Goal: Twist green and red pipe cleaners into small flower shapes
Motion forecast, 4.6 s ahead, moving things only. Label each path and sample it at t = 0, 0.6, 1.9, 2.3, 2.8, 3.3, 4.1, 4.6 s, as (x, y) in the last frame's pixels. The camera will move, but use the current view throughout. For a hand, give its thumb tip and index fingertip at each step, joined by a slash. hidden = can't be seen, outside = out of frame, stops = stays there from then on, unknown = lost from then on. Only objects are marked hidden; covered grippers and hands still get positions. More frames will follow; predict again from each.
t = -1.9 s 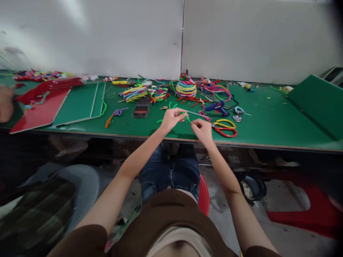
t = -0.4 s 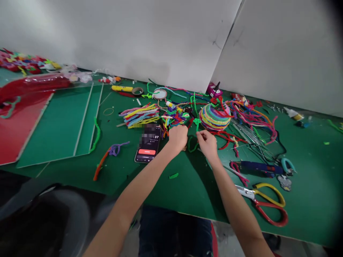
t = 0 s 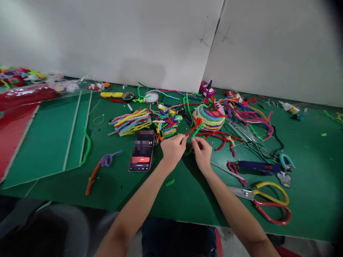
green pipe cleaner flower: (198, 129) (209, 132) (208, 136) (205, 134) stops
red pipe cleaner flower: (195, 126) (201, 131) (200, 133) (199, 132) (195, 127) (197, 127) (202, 128) (202, 129)
left hand: (187, 136)/(185, 139) (190, 141)/(189, 146) (192, 139)/(193, 139) (192, 140)/(194, 139) (191, 141)/(192, 141) (190, 140)/(191, 140) (192, 141)/(194, 139) (194, 143)/(194, 143)
right hand: (193, 138)/(191, 140) (196, 139)/(195, 141) (194, 139)/(194, 141) (195, 140)/(193, 142) (194, 140)/(193, 144) (192, 142)/(191, 145) (199, 137)/(199, 139) (199, 138)/(201, 141)

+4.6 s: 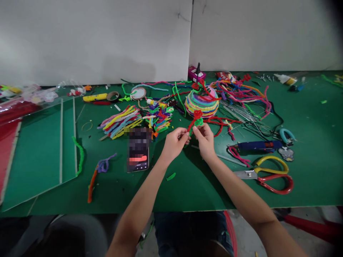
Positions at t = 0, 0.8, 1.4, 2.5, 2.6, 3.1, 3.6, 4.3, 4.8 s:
green pipe cleaner flower: (198, 124) (196, 124) (205, 130) (209, 132) stops
red pipe cleaner flower: (196, 118) (192, 118) (203, 121) (205, 123) (204, 122) (202, 121) (204, 123) stops
left hand: (189, 133)/(189, 134) (187, 131)/(185, 135) (193, 137)/(192, 140) (196, 140)/(195, 144) (195, 138)/(194, 142) stops
right hand: (193, 128)/(196, 130) (191, 129)/(192, 128) (194, 128)/(181, 129) (200, 125)/(183, 126) (201, 124)/(183, 126) (199, 125)/(184, 127) (200, 122)/(184, 128) (202, 120)/(183, 129) (203, 120)/(185, 121)

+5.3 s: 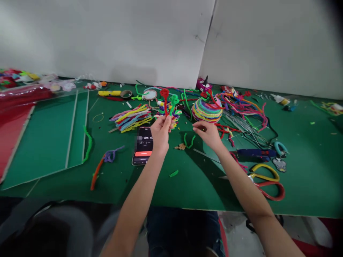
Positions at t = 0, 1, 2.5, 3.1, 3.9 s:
green pipe cleaner flower: (173, 103) (176, 104) (188, 119) stops
red pipe cleaner flower: (165, 98) (167, 99) (184, 120) stops
left hand: (171, 115)/(172, 120) (172, 116)/(174, 119) (139, 137)/(150, 131) (138, 138)/(148, 131) (149, 155)/(143, 141)
right hand: (193, 128)/(191, 127) (186, 131)/(185, 133) (211, 163)/(206, 161) (208, 161)/(203, 159) (209, 161)/(204, 159)

